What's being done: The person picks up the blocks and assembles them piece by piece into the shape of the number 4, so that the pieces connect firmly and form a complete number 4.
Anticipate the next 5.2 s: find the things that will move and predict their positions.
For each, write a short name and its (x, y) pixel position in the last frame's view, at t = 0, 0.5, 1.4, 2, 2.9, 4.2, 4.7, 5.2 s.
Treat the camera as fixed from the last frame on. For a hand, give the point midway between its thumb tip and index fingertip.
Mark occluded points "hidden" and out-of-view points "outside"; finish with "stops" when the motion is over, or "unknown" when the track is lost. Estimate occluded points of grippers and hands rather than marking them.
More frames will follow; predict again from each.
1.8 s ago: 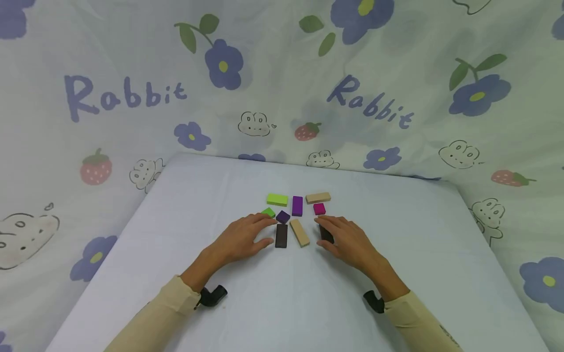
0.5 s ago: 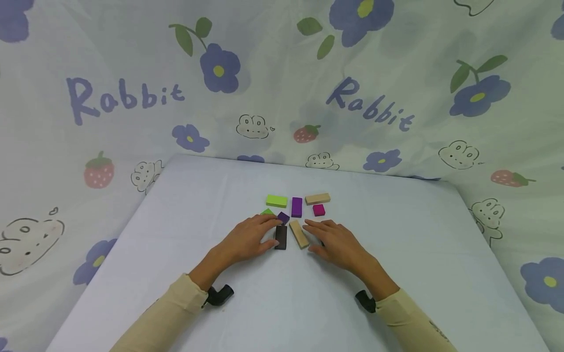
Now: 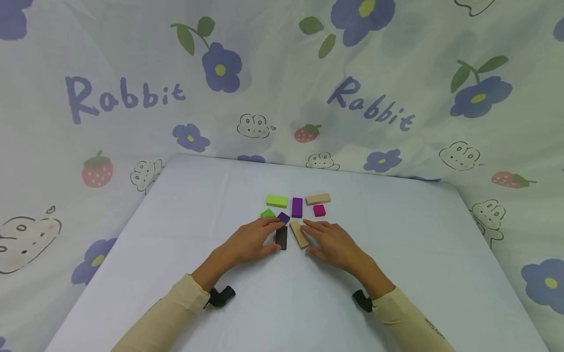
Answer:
tan wooden rectangular block: (300, 235) (300, 235) (299, 236) (300, 239) (302, 243) (304, 249) (304, 252) (304, 254)
right hand: (294, 242) (292, 242) (291, 242) (292, 246) (293, 250) (295, 256) (295, 259) (295, 262)

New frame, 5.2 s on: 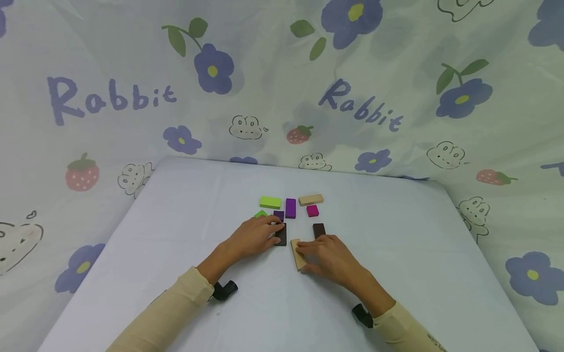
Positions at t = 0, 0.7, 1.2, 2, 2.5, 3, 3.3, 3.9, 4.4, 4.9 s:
tan wooden rectangular block: (299, 254) (297, 257) (297, 258) (295, 260) (294, 260) (294, 260) (293, 261) (292, 262) (293, 265) (293, 267)
dark brown rectangular block: (281, 235) (283, 234) (284, 234) (288, 233) (289, 234) (289, 234) (291, 235) (291, 235) stops
left hand: (272, 235) (274, 235) (276, 235) (280, 235) (280, 235) (281, 236) (282, 237) (284, 238) stops
right hand: (289, 262) (288, 265) (288, 267) (285, 268) (284, 268) (284, 269) (283, 268) (282, 269) stops

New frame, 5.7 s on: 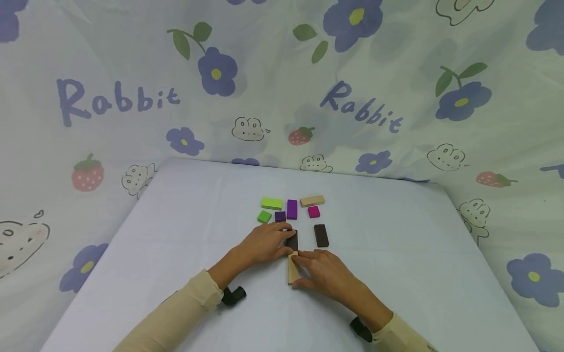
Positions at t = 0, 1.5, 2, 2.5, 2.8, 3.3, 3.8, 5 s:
small magenta square block: (314, 211) (314, 211) (314, 211) (313, 213) (313, 213) (313, 213) (313, 214) (302, 217)
left hand: (284, 244) (288, 255) stops
right hand: (283, 274) (310, 226) (311, 220) (308, 220) (307, 218) (305, 216) (305, 215) (293, 218)

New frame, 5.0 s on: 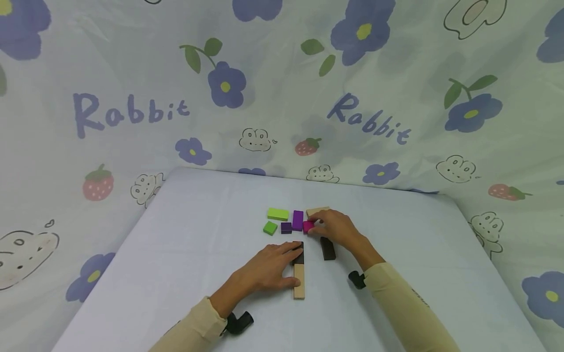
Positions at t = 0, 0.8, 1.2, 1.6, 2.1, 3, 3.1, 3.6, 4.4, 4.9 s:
small magenta square block: (308, 227) (300, 231) stops
right hand: (300, 228) (291, 234) (289, 236) (289, 237) (289, 239) (290, 239) (290, 239) (294, 233) (315, 240) (316, 247)

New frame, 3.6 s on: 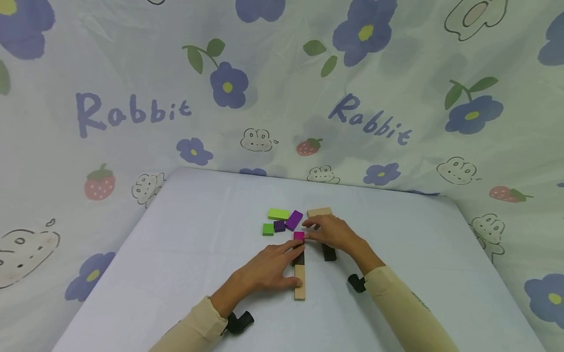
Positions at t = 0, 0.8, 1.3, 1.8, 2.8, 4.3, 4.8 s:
dark brown rectangular block: (329, 251) (329, 251) (330, 246) (329, 246) (330, 243) (326, 232) (324, 232)
right hand: (295, 233) (316, 241) (317, 247) (319, 247) (322, 248) (317, 235) (314, 235)

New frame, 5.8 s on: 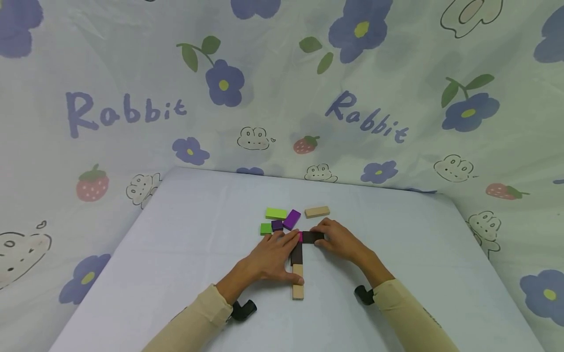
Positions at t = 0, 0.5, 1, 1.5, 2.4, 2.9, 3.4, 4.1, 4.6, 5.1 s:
right hand: (304, 239) (304, 239) (303, 239) (303, 240) (303, 240) (303, 240) (302, 238) (312, 214) stops

